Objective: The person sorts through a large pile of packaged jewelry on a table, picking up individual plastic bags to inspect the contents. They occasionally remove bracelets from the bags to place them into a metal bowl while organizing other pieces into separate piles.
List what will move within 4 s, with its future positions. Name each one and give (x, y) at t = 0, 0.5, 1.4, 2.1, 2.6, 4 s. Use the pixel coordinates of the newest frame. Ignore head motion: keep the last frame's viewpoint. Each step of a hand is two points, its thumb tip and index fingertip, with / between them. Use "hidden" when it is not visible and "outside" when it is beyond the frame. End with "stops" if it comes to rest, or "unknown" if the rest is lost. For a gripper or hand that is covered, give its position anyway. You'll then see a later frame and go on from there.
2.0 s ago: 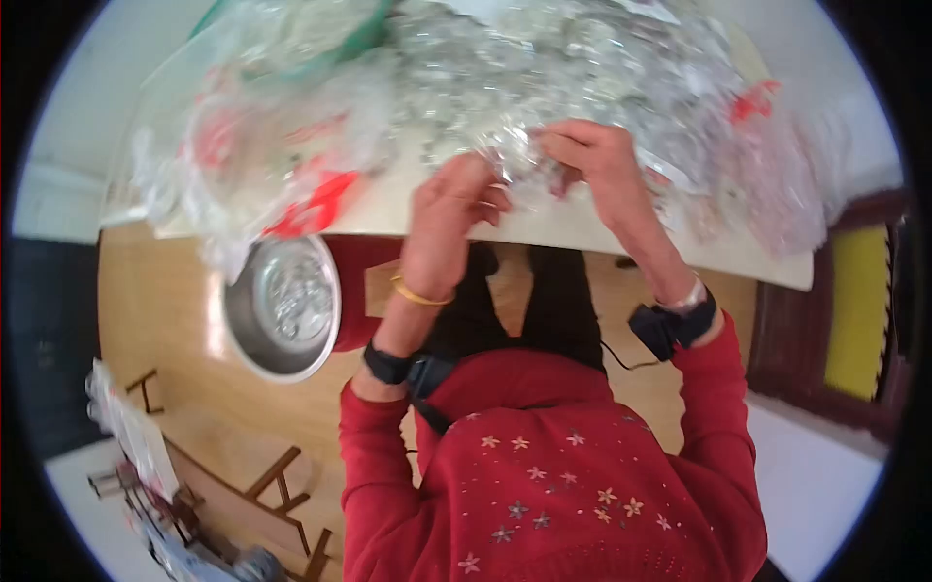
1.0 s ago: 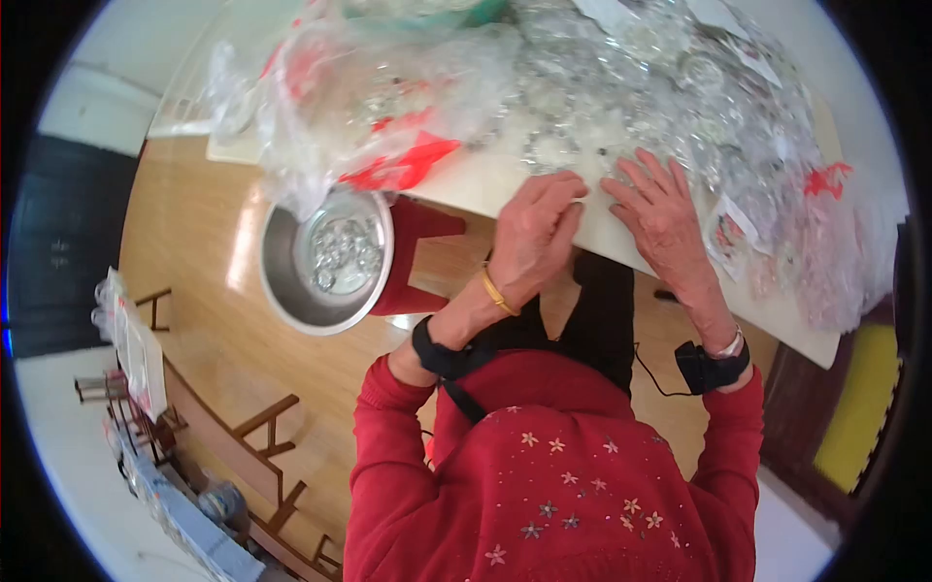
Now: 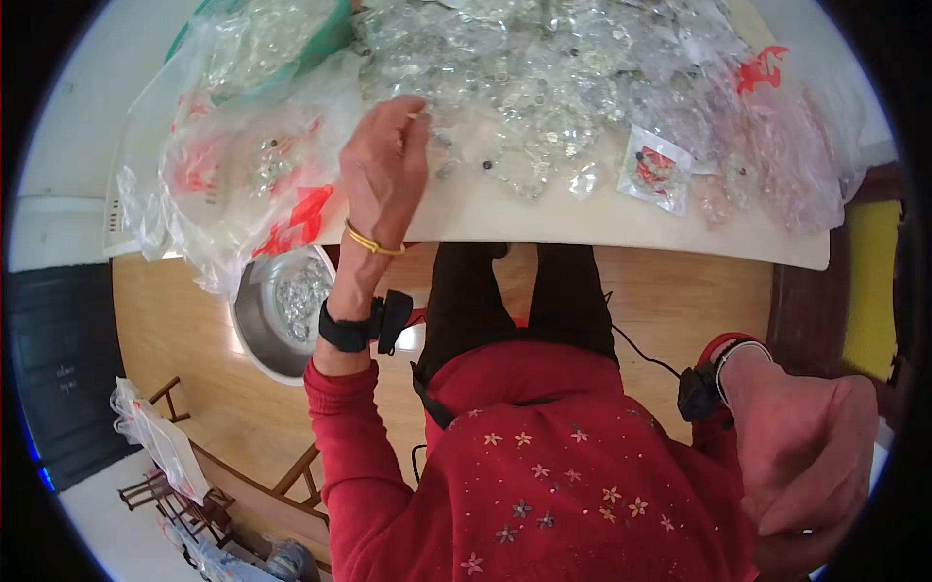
bagged pale bracelet with one dark bead: (515, 169) (531, 227) (364, 179) hidden hidden hidden
bagged clear bead bracelet: hidden hidden (570, 134) (574, 128) (560, 201) outside
left hand: (431, 128)/(423, 109) (517, 230)/(514, 200) (317, 187)/(328, 169) (477, 193)/(490, 175) (529, 207)/(533, 173) (290, 5)/(296, 1)
right hand: (770, 453)/(766, 467) (761, 455)/(753, 456) (591, 169)/(592, 151) (597, 151)/(590, 125) (600, 177)/(585, 163) (570, 164)/(564, 138)

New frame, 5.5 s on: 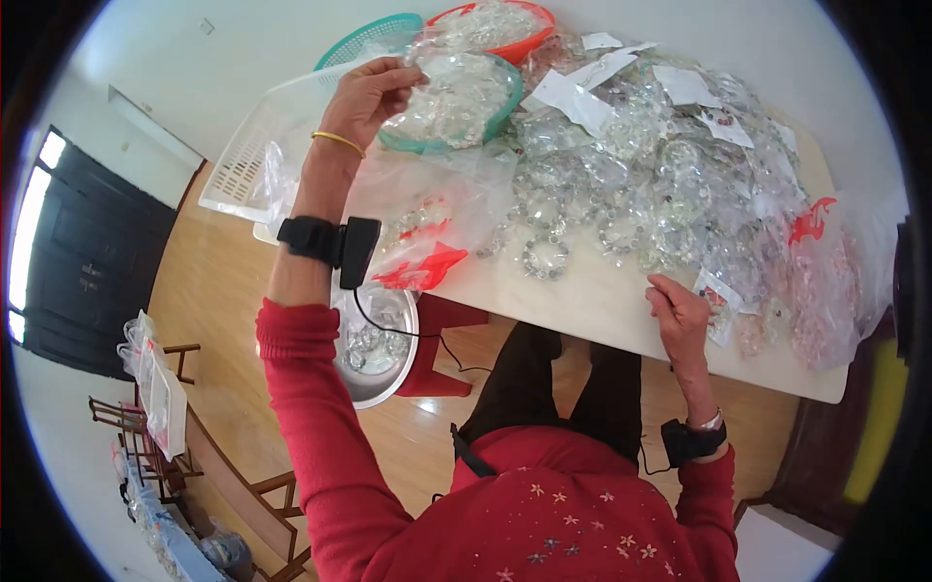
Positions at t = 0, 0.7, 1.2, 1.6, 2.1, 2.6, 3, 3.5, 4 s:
bagged clear bead bracelet: hidden hidden hidden hidden hidden hidden (589, 139) (634, 140) (674, 183)
left hand: (411, 69)/(411, 65) (624, 92)/(624, 84) (514, 163)/(512, 158) (462, 135)/(465, 130) (418, 41)/(427, 32) (441, 42)/(432, 29) (449, 71)/(430, 60) (619, 141)/(609, 115) (654, 170)/(650, 150)

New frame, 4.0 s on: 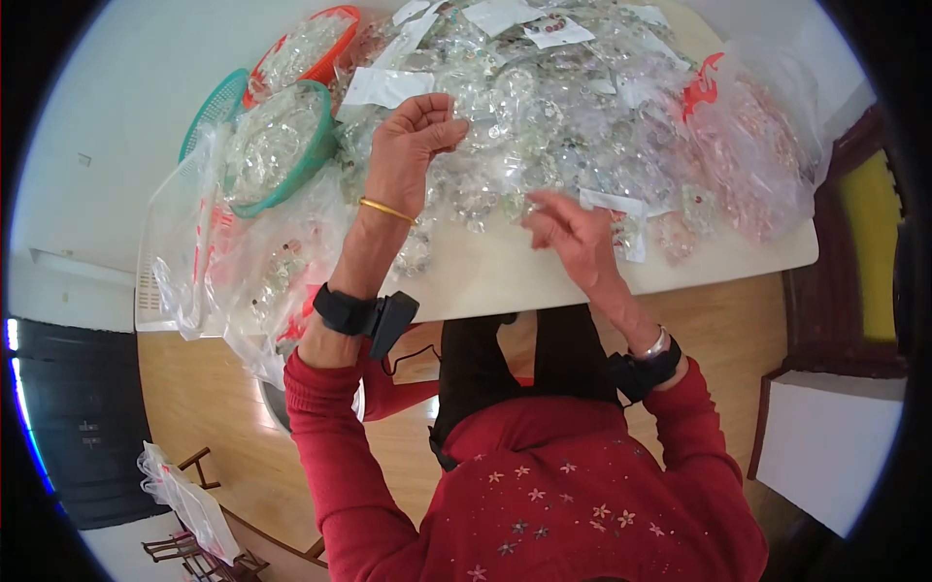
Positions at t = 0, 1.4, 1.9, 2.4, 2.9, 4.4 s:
bagged clear bead bracelet: (481, 124) (467, 77) hidden hidden hidden hidden
left hand: (458, 121)/(450, 102) (478, 126)/(469, 101) (408, 61)/(393, 52) (472, 75)/(458, 47) (402, 60)/(409, 49) (423, 28)/(416, 30)
right hand: (529, 227)/(527, 214) (581, 230)/(597, 184) (583, 226)/(596, 181) stops

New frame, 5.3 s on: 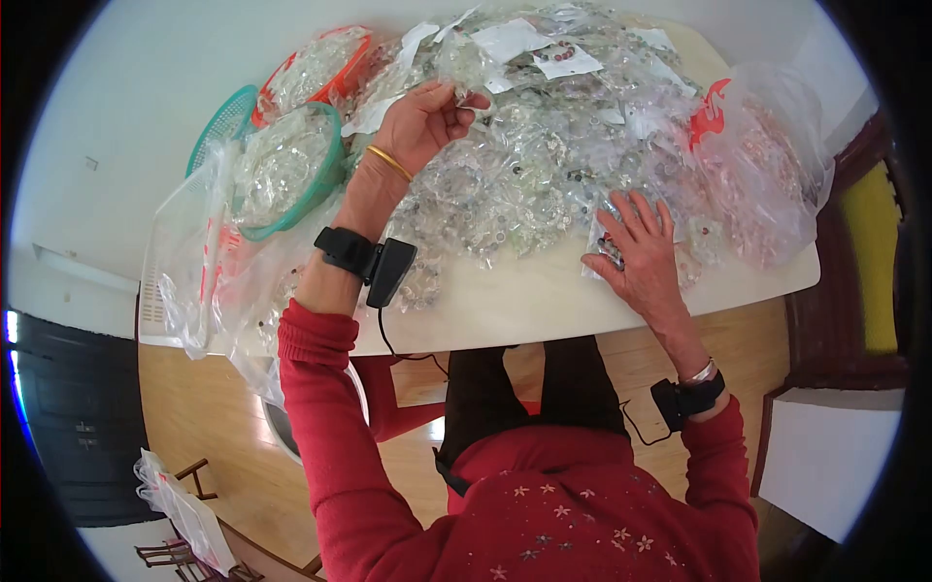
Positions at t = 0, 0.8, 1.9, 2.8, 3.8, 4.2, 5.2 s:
clear plastic shopping bag with red print: (262, 306) (262, 306) (262, 306) (262, 306) (262, 306) (262, 306) (281, 296)
bagged pale bracelet with one red bead: hidden hidden hidden (502, 226) (444, 254) (320, 344) hidden
white packet with red bracelet: (607, 244) hidden hidden (536, 273) (549, 265) stops
left hand: (448, 83)/(461, 89) (566, 94)/(571, 105) (469, 302)/(462, 273) (496, 308)/(495, 290) (464, 306)/(441, 288) (344, 330)/(344, 334) (231, 263)/(234, 250)
right hand: (590, 258)/(607, 212) (596, 256)/(605, 213) (564, 275)/(562, 247) (541, 265)/(528, 256) (465, 227)/(452, 212) (418, 265)/(410, 246) (326, 313)/(309, 312)

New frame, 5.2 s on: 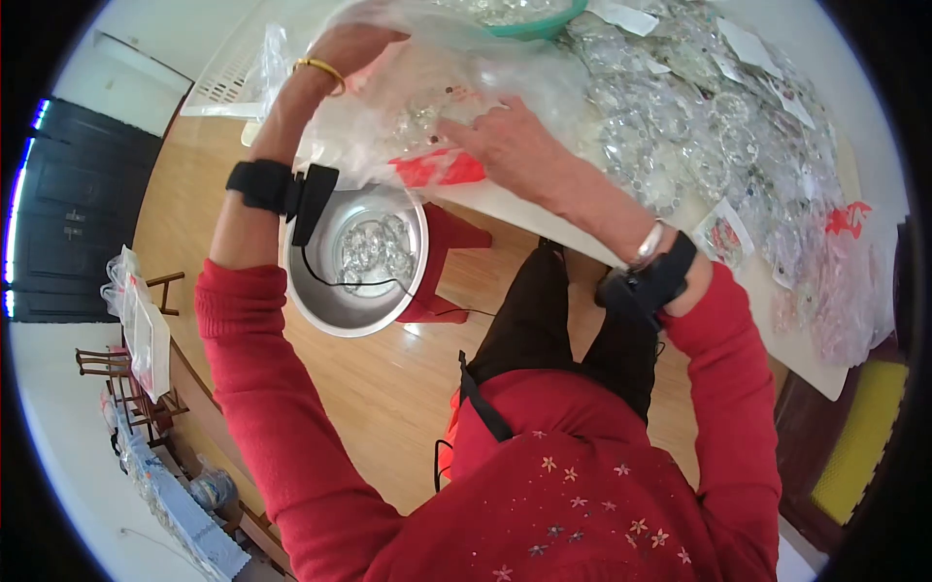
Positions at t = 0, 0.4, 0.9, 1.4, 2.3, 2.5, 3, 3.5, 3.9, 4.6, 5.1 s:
clear plastic shopping bag with red print: (437, 102) (450, 118) (457, 115) (495, 121) (457, 123) stops
bagged grey and clear bead bracelet: (615, 188) (615, 188) (615, 188) (615, 188) (699, 203) (708, 218) (695, 226) (681, 260) (634, 264) (654, 213) (664, 219)
left hand: (396, 34)/(408, 24) (396, 37)/(407, 32) (443, 131)/(428, 88) (521, 97)/(517, 83) (657, 203)/(658, 188) (681, 217)/(687, 213) (678, 242)/(683, 233) (661, 219)/(672, 209) (621, 271)/(624, 280) (610, 230)/(620, 215) (624, 222)/(631, 209)
right hand: (492, 147)/(467, 135) (544, 183)/(541, 179) (484, 147)/(490, 84) (515, 209)/(514, 188) (734, 195)/(741, 176) (730, 229)/(739, 198) (720, 253)/(733, 209) (711, 262)/(698, 240) (681, 248)/(668, 241) (654, 208)/(660, 184) (638, 192)/(643, 177)

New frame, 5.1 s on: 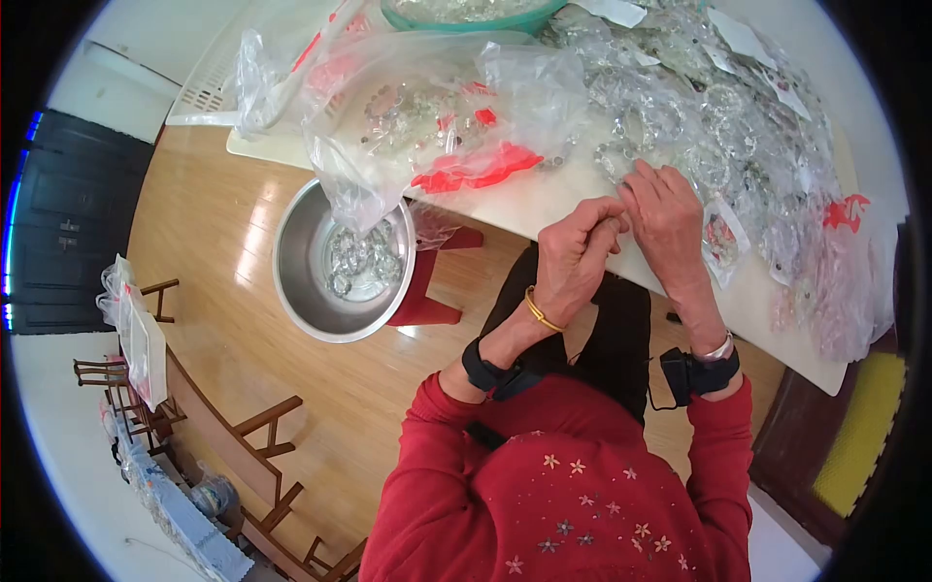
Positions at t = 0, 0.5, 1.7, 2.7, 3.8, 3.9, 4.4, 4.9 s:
clear plastic shopping bag with red print: (430, 124) (430, 124) (430, 124) (430, 124) (430, 124) (430, 124) (419, 124) (505, 140)
bagged grey and clear bead bracelet: (655, 218) (665, 224) (665, 224) (716, 225) (402, 154) hidden hidden hidden
bagged grey and clear bead bracelet: (617, 160) (653, 172) (559, 180) hidden hidden hidden hidden hidden
bagged grey bead bracelet: (553, 151) (553, 151) (553, 151) (553, 151) (553, 151) (553, 151) (564, 178) (669, 270)
left hand: (613, 223)/(620, 209) (619, 194)/(622, 176) (554, 201)/(561, 199) (610, 228)/(618, 212) (507, 156)/(514, 151) (521, 156)/(531, 144) (494, 139)/(490, 110) (640, 230)/(665, 226)
right hand: (628, 191)/(633, 174) (697, 171)/(681, 170) (680, 209)/(675, 202) (718, 223)/(718, 213) (699, 210)/(688, 212) (680, 201)/(671, 201) (573, 242)/(579, 184) (703, 282)/(693, 268)

